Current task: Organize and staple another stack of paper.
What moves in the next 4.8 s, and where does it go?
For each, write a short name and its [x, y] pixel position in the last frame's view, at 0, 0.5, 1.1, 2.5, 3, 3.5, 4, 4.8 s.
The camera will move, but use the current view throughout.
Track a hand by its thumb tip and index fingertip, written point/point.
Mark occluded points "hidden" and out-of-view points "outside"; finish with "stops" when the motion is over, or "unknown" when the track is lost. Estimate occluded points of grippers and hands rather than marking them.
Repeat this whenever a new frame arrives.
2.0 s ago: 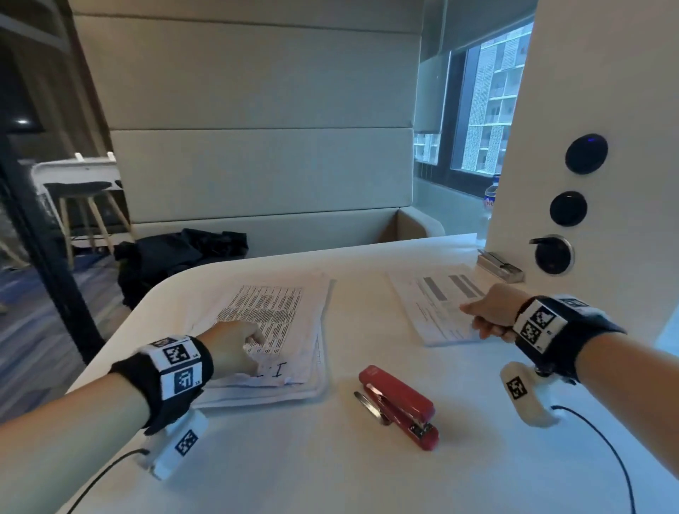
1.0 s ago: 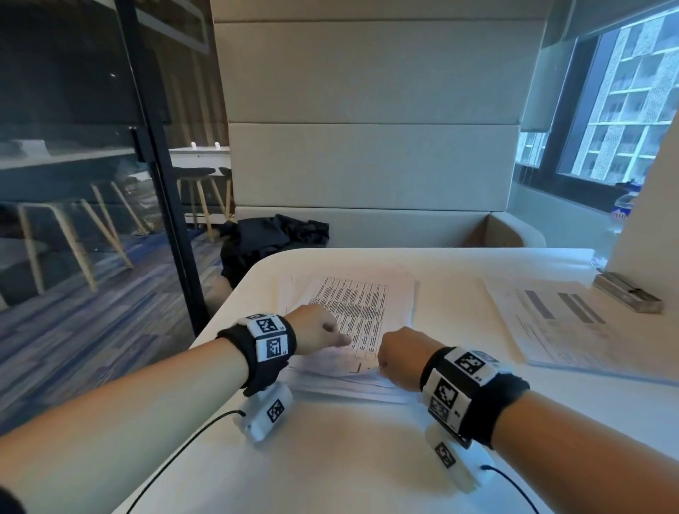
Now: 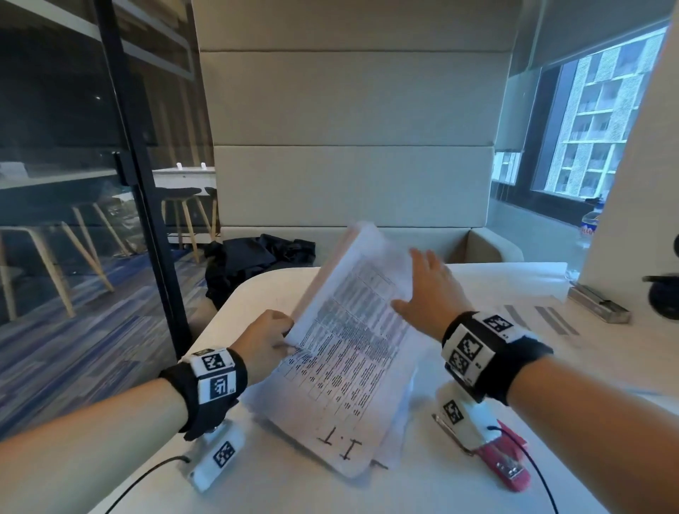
printed paper set marked I.T: [342, 350] [350, 359] [355, 312] [341, 496] outside stops
red stapler: [493, 450] [493, 450] [493, 450] [497, 393] [458, 453] [447, 456] [438, 458] [432, 469]
left hand: [293, 350]/[297, 346] [299, 333]/[288, 297] [264, 236]/[306, 236] [414, 467]/[414, 399] outside/[421, 403] outside/[429, 405] outside/[440, 413] outside/[444, 432]
right hand: [390, 300]/[412, 250] [412, 268]/[419, 275] [454, 282]/[453, 288] [467, 376]/[480, 379] [459, 467]/[458, 447] [450, 464]/[441, 445] [441, 471]/[425, 438] [430, 483]/[419, 442]

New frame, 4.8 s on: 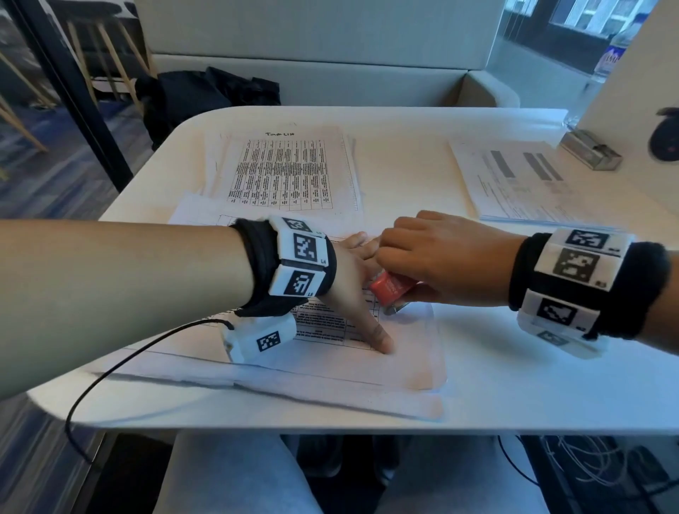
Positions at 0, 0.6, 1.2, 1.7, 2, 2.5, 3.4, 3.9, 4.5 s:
red stapler: [393, 288] [398, 282] [390, 285] [388, 285] [384, 287] [386, 307] [438, 295] [441, 297] [433, 284]
left hand: [397, 348]/[408, 265] [393, 350]/[398, 251] [405, 342]/[405, 268] [407, 345]/[407, 253] [408, 344]/[386, 317] [391, 348]/[391, 315] [391, 348]/[406, 266] [389, 354]/[407, 262] [375, 355]/[388, 261]
right hand: [389, 304]/[382, 269] [384, 295]/[395, 264] [379, 296]/[380, 268] [381, 300]/[392, 286] [374, 306]/[371, 277] [387, 288]/[388, 296] [388, 300]/[389, 289] [391, 303]/[397, 287] [404, 302]/[409, 277]

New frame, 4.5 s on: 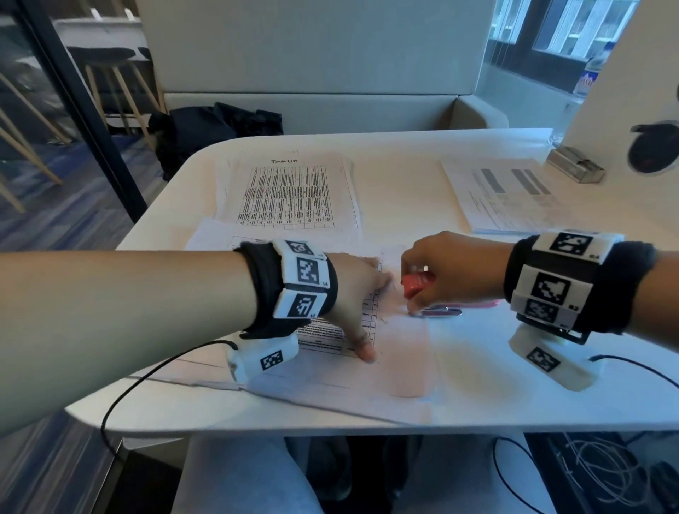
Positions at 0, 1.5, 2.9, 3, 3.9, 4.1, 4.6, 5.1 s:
red stapler: [426, 290] [414, 300] hidden hidden hidden hidden hidden hidden
left hand: [377, 360]/[387, 274] [383, 310]/[379, 320] unknown
right hand: [403, 311]/[407, 287] [393, 348]/[391, 304] unknown

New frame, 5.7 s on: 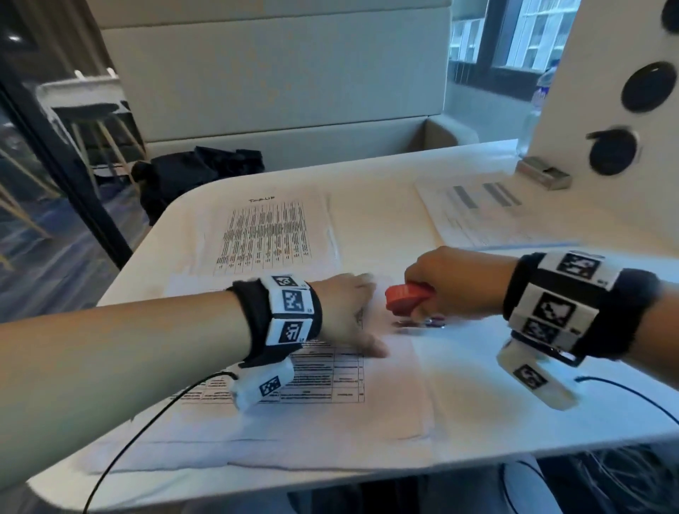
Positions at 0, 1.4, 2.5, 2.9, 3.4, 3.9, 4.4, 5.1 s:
red stapler: [412, 301] [373, 307] [409, 307] [410, 307] [398, 303] stops
left hand: [396, 355]/[370, 307] [392, 357]/[384, 288] [389, 359]/[378, 284] [371, 379]/[373, 278] [375, 378]/[360, 295] [388, 333]/[375, 326] [380, 318]/[379, 322] [287, 320]/[276, 329]
right hand: [406, 307]/[415, 298] [368, 319]/[369, 291] [370, 315]/[381, 303] [365, 325]/[382, 296] [380, 328]/[384, 292] [382, 343]/[393, 307] [383, 339]/[391, 309] [383, 344]/[397, 311]

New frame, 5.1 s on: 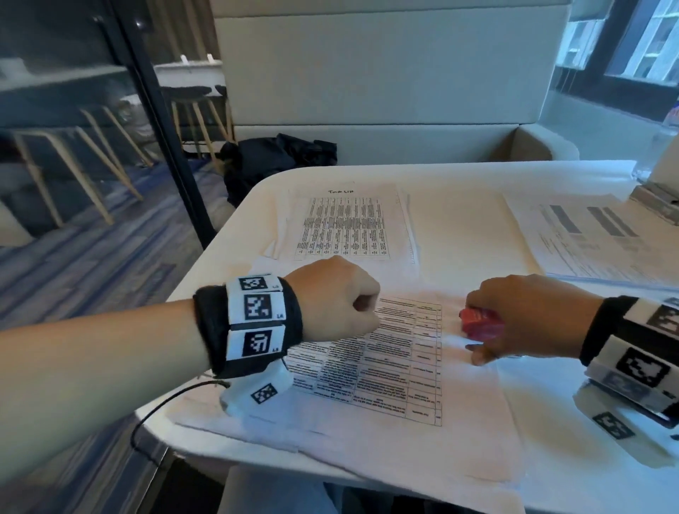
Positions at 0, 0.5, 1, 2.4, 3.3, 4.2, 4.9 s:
printed paper set marked I.T: [345, 366] [345, 366] [345, 366] [345, 366] [363, 322] [451, 110] [465, 120]
red stapler: [482, 325] hidden hidden hidden [537, 323] [638, 315] [638, 315]

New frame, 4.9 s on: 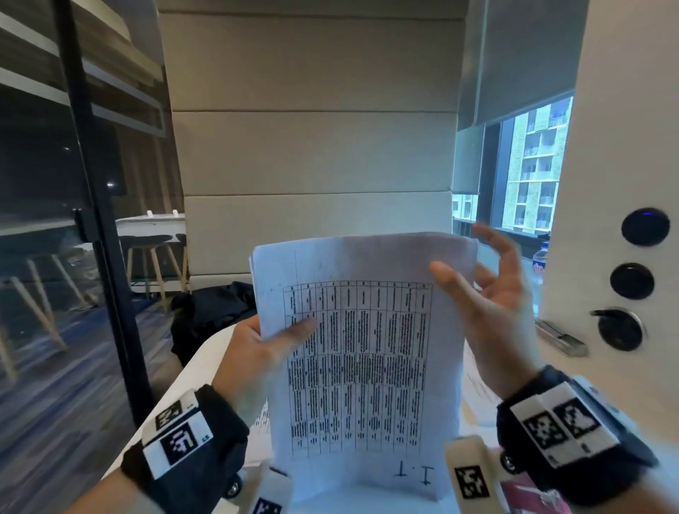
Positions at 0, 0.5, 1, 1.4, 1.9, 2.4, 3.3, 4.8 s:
printed paper set marked I.T: [361, 366] [364, 367] [363, 330] [365, 353] [354, 397] [390, 418] [428, 446] [318, 452]
red stapler: [530, 496] [530, 496] [530, 496] [530, 496] [506, 486] [493, 239] [401, 270] [470, 430]
left hand: [315, 323]/[320, 300] [337, 334]/[334, 302] [323, 311]/[324, 295] [329, 392]/[289, 432] [317, 396]/[301, 410] [341, 400]/[319, 444] [370, 430]/[351, 471] [304, 327]/[306, 342]
right hand: [434, 267]/[467, 229] [443, 230]/[447, 230] [406, 281]/[406, 290] [397, 402]/[402, 370] [476, 479]/[490, 467] [499, 212]/[497, 215] [396, 225]/[387, 258] [441, 394]/[459, 406]

